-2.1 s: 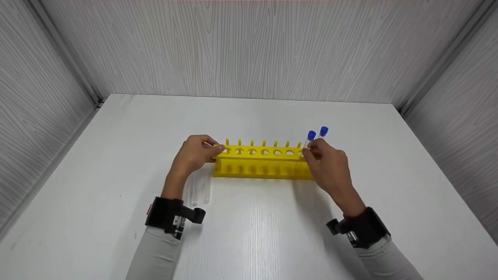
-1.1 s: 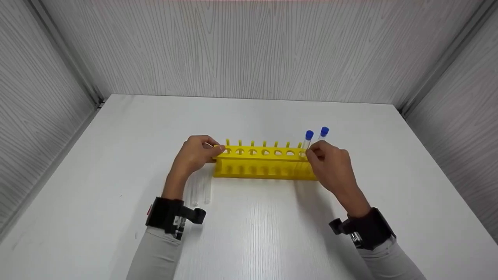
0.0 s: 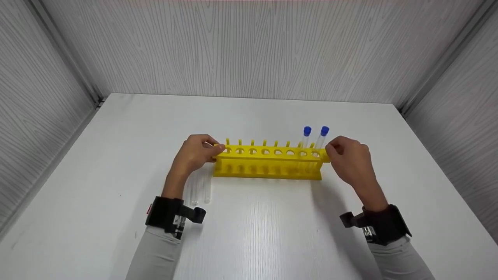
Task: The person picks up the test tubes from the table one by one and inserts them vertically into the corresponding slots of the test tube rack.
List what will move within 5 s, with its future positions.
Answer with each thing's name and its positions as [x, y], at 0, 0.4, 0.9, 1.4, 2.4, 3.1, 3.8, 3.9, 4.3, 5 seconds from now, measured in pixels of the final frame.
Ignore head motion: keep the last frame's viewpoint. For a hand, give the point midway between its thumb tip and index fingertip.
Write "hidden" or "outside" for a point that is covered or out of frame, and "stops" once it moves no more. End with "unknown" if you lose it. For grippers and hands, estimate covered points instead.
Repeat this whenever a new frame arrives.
left hand: [220, 144] [219, 145] [219, 145] [219, 145] [220, 144] [219, 144] [215, 141] [212, 140] [195, 139] [186, 159]

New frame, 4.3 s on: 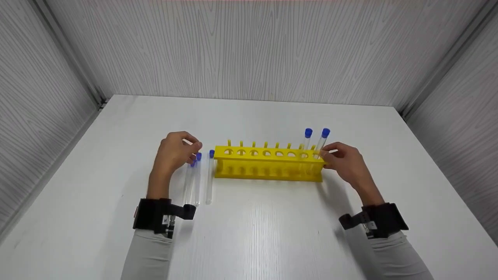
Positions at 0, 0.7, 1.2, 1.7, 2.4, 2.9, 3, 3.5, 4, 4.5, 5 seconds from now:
clear test tube with blue cap: [188, 184] [188, 184] [188, 184] [186, 183] [185, 183] [185, 183] [185, 183] [183, 181] [184, 174] [188, 165] [203, 153]
left hand: [197, 140] [187, 160] [186, 171] [186, 171] [184, 170] [182, 169] [183, 169] [182, 164] [184, 159] [191, 150] [203, 138]

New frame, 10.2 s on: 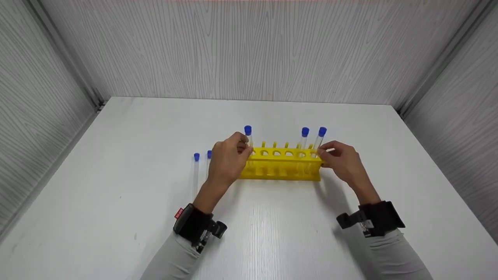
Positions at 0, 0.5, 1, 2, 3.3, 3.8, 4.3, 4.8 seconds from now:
left hand: [248, 141] [247, 141] [247, 142] [223, 129] [194, 161] stops

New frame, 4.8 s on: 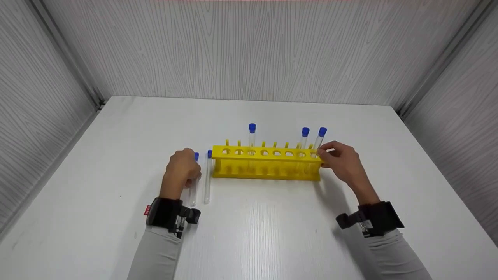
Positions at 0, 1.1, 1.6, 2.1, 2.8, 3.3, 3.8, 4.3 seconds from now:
clear test tube with blue cap: [194, 180] [193, 180] [192, 180] [191, 178] [190, 173] [195, 167] [200, 164] [207, 158]
left hand: [193, 163] [191, 164] [192, 165] [191, 161] [193, 159] [198, 156] [203, 151] [210, 146]

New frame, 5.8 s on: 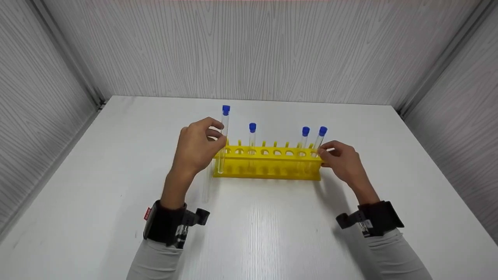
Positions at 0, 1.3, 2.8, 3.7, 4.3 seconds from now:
clear test tube with blue cap: [223, 140] [224, 132] [239, 141] [239, 146] [238, 148]
left hand: [221, 129] [219, 125] [235, 133] [235, 137] [234, 141]

